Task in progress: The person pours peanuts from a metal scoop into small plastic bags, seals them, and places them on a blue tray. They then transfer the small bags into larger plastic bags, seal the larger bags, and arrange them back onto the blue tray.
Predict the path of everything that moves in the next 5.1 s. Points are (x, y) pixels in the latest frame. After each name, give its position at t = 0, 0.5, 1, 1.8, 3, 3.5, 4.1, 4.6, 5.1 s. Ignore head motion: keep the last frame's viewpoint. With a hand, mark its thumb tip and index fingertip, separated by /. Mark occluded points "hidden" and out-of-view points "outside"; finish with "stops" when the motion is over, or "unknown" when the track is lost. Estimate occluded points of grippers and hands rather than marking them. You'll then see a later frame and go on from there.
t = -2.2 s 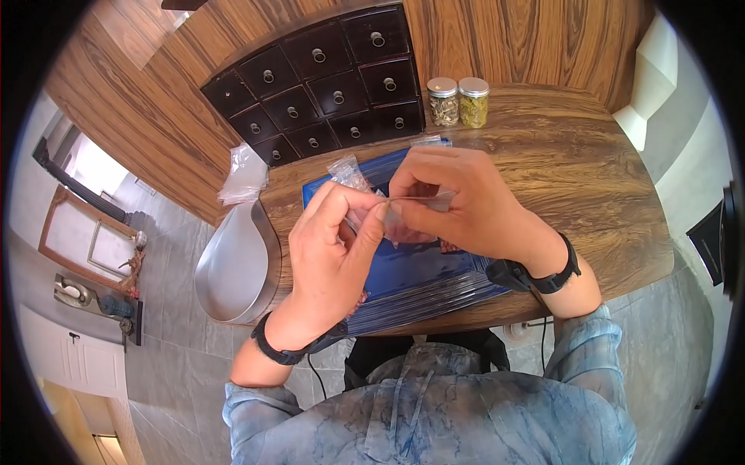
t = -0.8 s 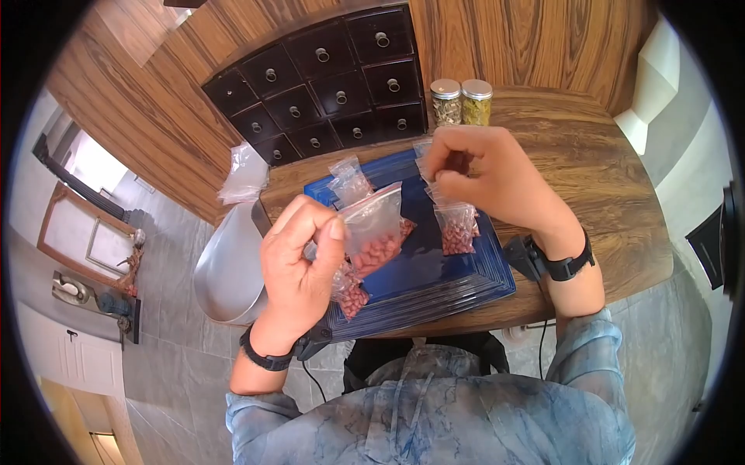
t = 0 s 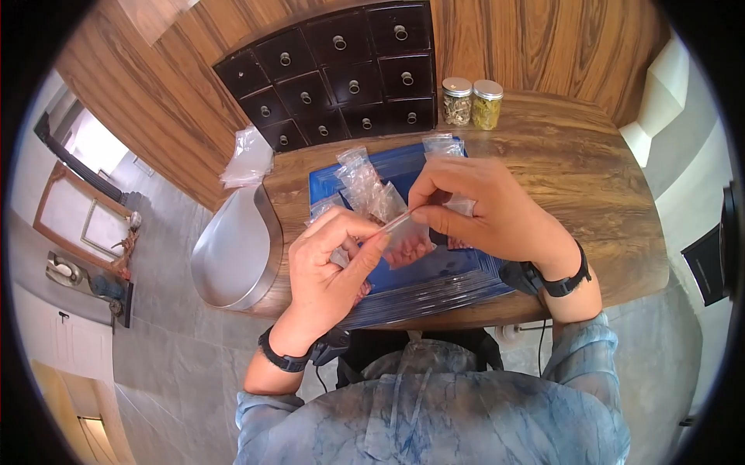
small clear bag of peanuts: (406, 238) (446, 248) (461, 236) stops
small clear bag of peanuts: (388, 203) (388, 203) (388, 203) (383, 235) (402, 285) stops
left hand: (383, 240)/(379, 238) (383, 280)/(382, 277) (390, 300)/(389, 297) (374, 297)/(368, 284) (373, 294)/(374, 285) (376, 294)/(375, 288) stops
right hand: (425, 217)/(426, 206) (456, 234)/(459, 229) (442, 214)/(446, 205) (393, 221)/(392, 214) (410, 278)/(412, 272) (404, 286)/(405, 279) (395, 291)/(395, 283) (391, 290)/(388, 282) (390, 297)/(389, 289)

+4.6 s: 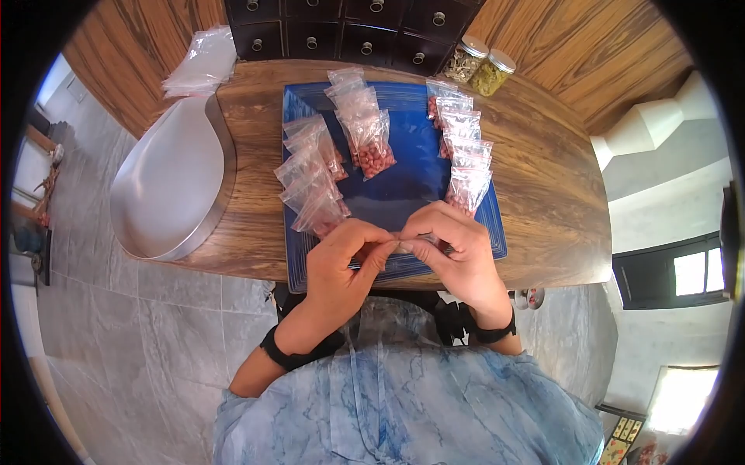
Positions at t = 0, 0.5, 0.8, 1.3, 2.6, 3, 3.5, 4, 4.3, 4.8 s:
small clear bag of peanuts: (399, 243) (399, 242) (412, 245) (418, 252) (402, 91) stops
small clear bag of peanuts: (371, 145) (371, 145) (371, 145) (371, 145) (370, 151) (396, 246) (392, 231) (399, 236) stops
left hand: (388, 245)/(386, 239) (389, 248)/(389, 243) (387, 249)/(387, 245) (399, 262)/(397, 252) (392, 264)/(389, 257) (376, 241)/(375, 228) (370, 230)/(369, 225) (378, 235)/(378, 228) (379, 238)/(381, 228) (392, 242)/(392, 232)
right hand: (411, 244)/(411, 234) (407, 252)/(410, 242) (426, 255)/(429, 246) (418, 264)/(423, 254) (391, 133)/(394, 126) (429, 222)/(428, 214) (425, 217)/(427, 210) (426, 229)/(428, 221) (421, 232)/(422, 222) (415, 237)/(418, 226)

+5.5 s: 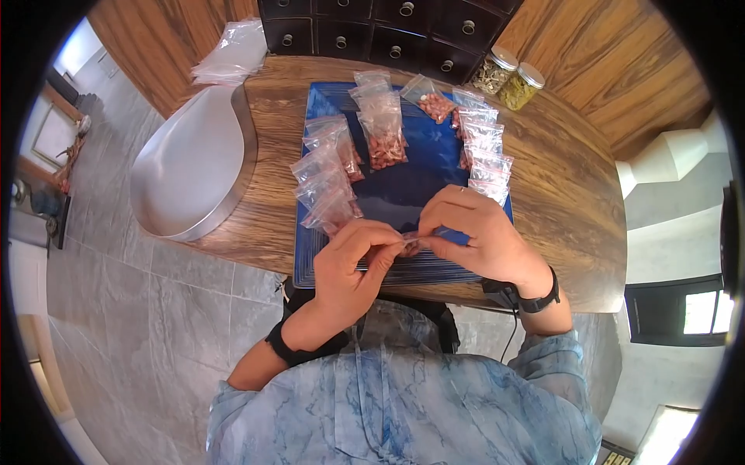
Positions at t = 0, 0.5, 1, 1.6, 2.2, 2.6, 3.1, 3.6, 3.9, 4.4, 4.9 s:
small clear bag of peanuts: (428, 100) (428, 100) (428, 100) (428, 100) (422, 93) (419, 95) (417, 93) stops
small clear bag of peanuts: (410, 244) (415, 245) (430, 245) (444, 122) (440, 112) (440, 112) (426, 94) (443, 124) (435, 107) stops
left hand: (397, 245)/(397, 240) (401, 248)/(403, 240) (392, 245)/(408, 239) (397, 266)/(403, 254) stops
right hand: (431, 243)/(433, 234) (437, 245)/(439, 237) (460, 236)/(459, 228) (464, 102)/(462, 101) (441, 79)/(424, 75) (444, 85)/(433, 80) (463, 91)/(453, 88) (462, 105)/(455, 101) (458, 95)/(454, 91) (460, 96)/(455, 95) (471, 94)/(467, 81)

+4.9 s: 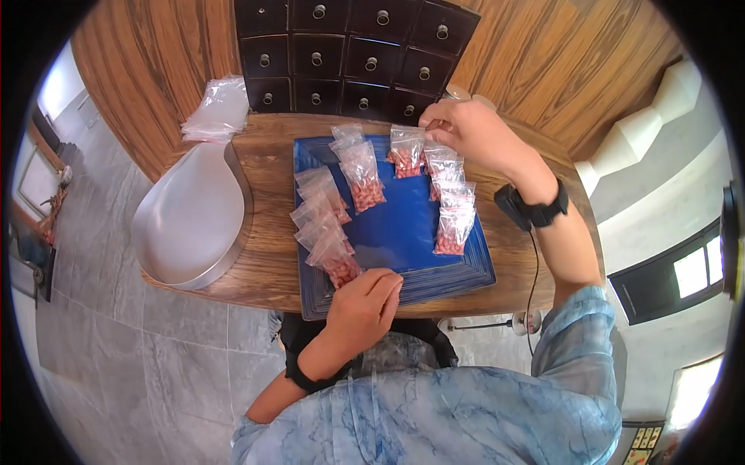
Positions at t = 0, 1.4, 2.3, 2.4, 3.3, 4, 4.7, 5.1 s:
small clear bag of peanuts: (334, 260) (334, 260) (347, 267) (357, 267) (441, 247) (449, 240) (478, 239) (485, 239)
left hand: (396, 288)/(399, 278) (461, 257)/(445, 241) (335, 267)/(331, 259) (351, 269)/(351, 258) (392, 263)/(390, 252) (389, 251)/(382, 242) (402, 246)/(403, 234) (406, 247)/(411, 231)
right hand: (432, 136)/(428, 125) (559, 219)/(562, 196) (486, 298)/(481, 276) (472, 288)/(474, 268) (465, 233)/(472, 221) (463, 230)/(468, 219) (467, 229)/(472, 217) (463, 237)/(470, 220)

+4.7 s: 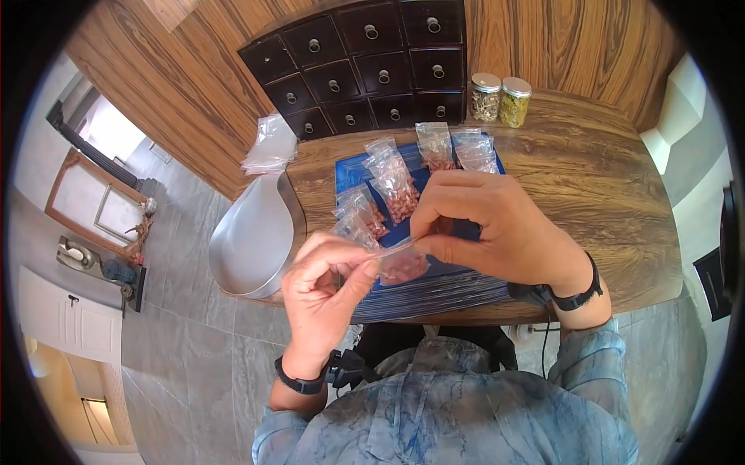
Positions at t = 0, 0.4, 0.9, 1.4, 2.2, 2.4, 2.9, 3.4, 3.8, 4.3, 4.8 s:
small clear bag of peanuts: (400, 263) (403, 264) (403, 266) (403, 263) (404, 265) (398, 258) (407, 242) (452, 201) (443, 171) stops
small clear bag of peanuts: (355, 231) (355, 231) (355, 231) (355, 231) (355, 231) (355, 231) (355, 231) (355, 231) (355, 231) (355, 231) (367, 259)
left hand: (377, 264)/(372, 254) (384, 265)/(381, 250) (388, 264)/(387, 252) (389, 263)/(387, 253) (380, 269)/(372, 262) (370, 268)/(363, 264) (384, 241)/(383, 240) (429, 186)/(431, 186) (416, 151)/(417, 146) (345, 219)/(329, 212) (349, 261)/(345, 256)
right hand: (430, 245)/(432, 233) (424, 255)/(431, 237) (418, 260)/(423, 243) (417, 261)/(423, 245) (432, 254)/(435, 239) (444, 242)/(447, 231) (461, 201)/(467, 188) (503, 180)/(507, 171) (508, 174)/(513, 164) (495, 182)/(498, 170) (461, 210)/(465, 199)

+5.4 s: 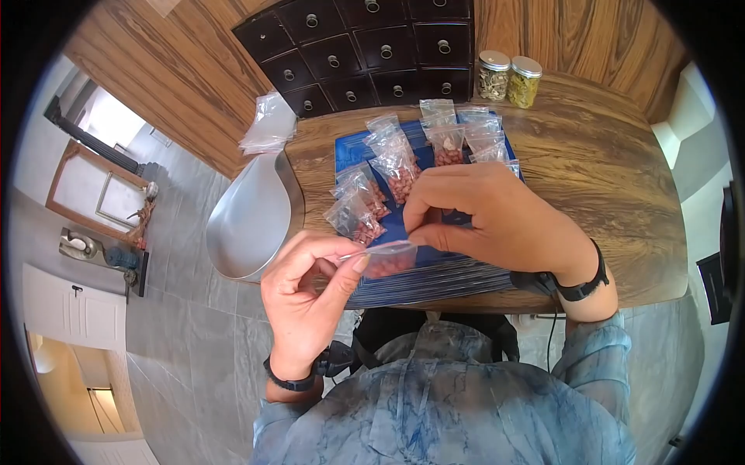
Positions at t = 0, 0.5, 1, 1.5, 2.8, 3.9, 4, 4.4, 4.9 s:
small clear bag of peanuts: (385, 258) (386, 252) (386, 243) (390, 252) (392, 265) (396, 257) (400, 259) (392, 242) (429, 182)
left hand: (363, 259)/(355, 248) (358, 262)/(350, 244) (345, 258)/(339, 240) (350, 262)/(344, 246) (375, 263)/(368, 252) (382, 256)/(376, 241) (380, 254)/(375, 241) (358, 245)/(353, 239) (406, 174)/(409, 174)
right hand: (426, 237)/(428, 227) (422, 240)/(421, 222) (417, 224)/(422, 209) (421, 236)/(431, 221) (413, 261)/(420, 240) (408, 252)/(417, 235) (412, 255)/(421, 237) (436, 225)/(436, 213) (493, 144)/(499, 133)

